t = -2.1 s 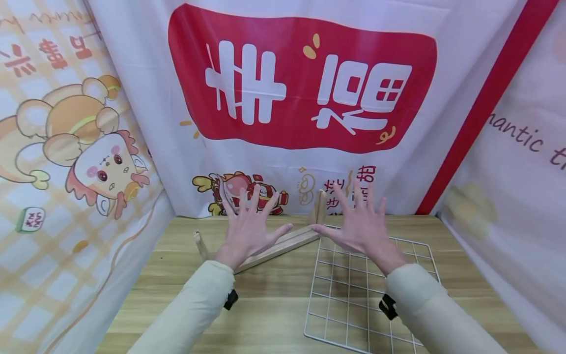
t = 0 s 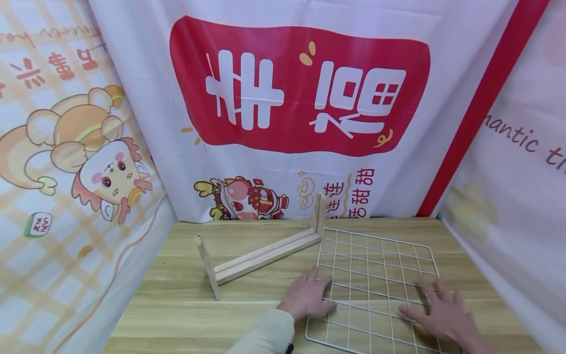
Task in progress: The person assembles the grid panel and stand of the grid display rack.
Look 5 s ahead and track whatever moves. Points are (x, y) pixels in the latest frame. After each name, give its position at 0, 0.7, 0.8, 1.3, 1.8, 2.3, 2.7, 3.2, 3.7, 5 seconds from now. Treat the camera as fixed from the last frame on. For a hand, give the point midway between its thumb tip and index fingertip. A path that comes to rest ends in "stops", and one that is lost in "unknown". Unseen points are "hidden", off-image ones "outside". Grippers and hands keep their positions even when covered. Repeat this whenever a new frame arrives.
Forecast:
white wire grid panel: (376, 284) (374, 284) (375, 284) (381, 284) (382, 290) (386, 283) (394, 276) (395, 265) (381, 247) (369, 231)
left hand: (330, 288) (333, 285) (334, 282) (324, 270) (321, 277) (326, 273) (330, 261) (328, 247) (310, 232) (294, 222)
right hand: (406, 288) (404, 288) (410, 285) (438, 280) (441, 282) (446, 281) (452, 277) (457, 266) (440, 235) (347, 221)

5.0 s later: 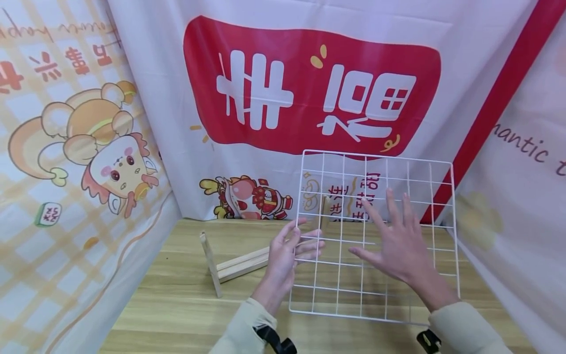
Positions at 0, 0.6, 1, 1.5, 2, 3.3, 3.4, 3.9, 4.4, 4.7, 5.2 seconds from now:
white wire grid panel: (375, 235) (382, 236) (393, 231) (403, 234) (405, 232) (406, 229) (407, 228) (403, 219) (397, 208) (392, 204) (385, 198)
wooden rack stand: (267, 256) (267, 256) (267, 256) (267, 256) (271, 254) (290, 257) (295, 258) (316, 265) (324, 269) stops
left hand: (299, 223) (302, 223) (281, 218) (219, 214) (202, 233) (223, 229) (228, 229) (248, 227) (255, 225) (255, 224) (258, 220)
right hand: (352, 224) (356, 223) (369, 219) (379, 221) (381, 220) (382, 217) (382, 216) (378, 209) (371, 200) (366, 195) (357, 189)

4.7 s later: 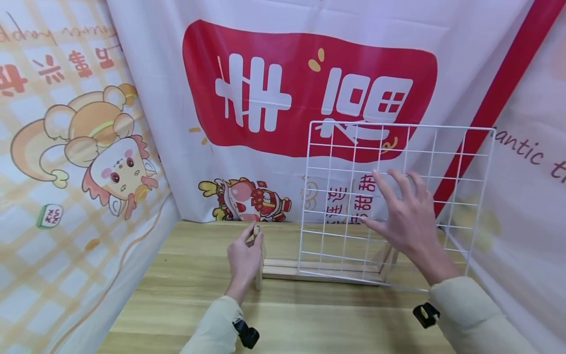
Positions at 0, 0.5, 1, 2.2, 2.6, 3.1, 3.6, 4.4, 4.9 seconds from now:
white wire grid panel: (389, 206) (382, 199) (367, 186) (346, 164) (342, 166) (339, 167) (335, 169) (339, 180) (334, 183)
right hand: (363, 197) (355, 191) (339, 178) (320, 158) (317, 161) (315, 161) (312, 165) (314, 173) (310, 178)

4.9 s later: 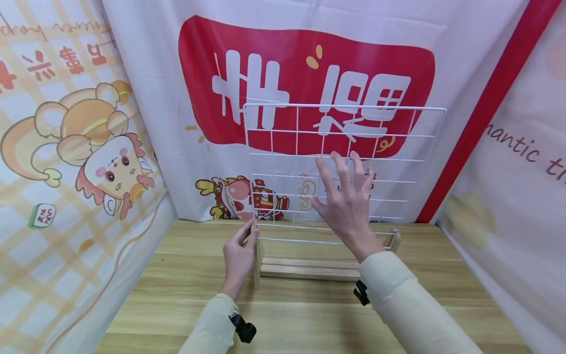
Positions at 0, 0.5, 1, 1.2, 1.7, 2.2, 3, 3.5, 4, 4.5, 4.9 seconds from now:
left hand: (252, 223) (247, 199) (251, 151) (251, 151) (250, 151) (248, 154) stops
right hand: (309, 176) (310, 176) (310, 179) (311, 181) (429, 136) (423, 136) (401, 168) (393, 188) (385, 206) (385, 212) (386, 211)

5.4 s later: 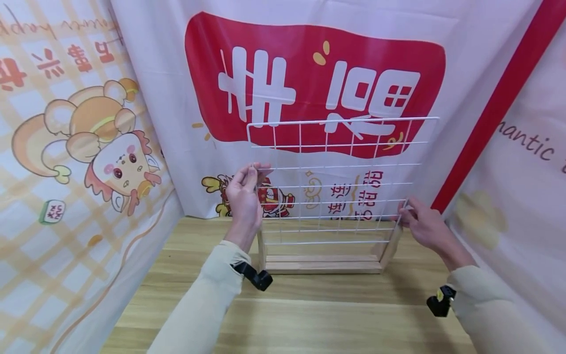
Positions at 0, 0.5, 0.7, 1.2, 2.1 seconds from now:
white wire grid panel: (336, 187) (333, 196) (331, 200) (332, 212) (331, 215)
left hand: (253, 164) (254, 174) (254, 179) (257, 189) (258, 188)

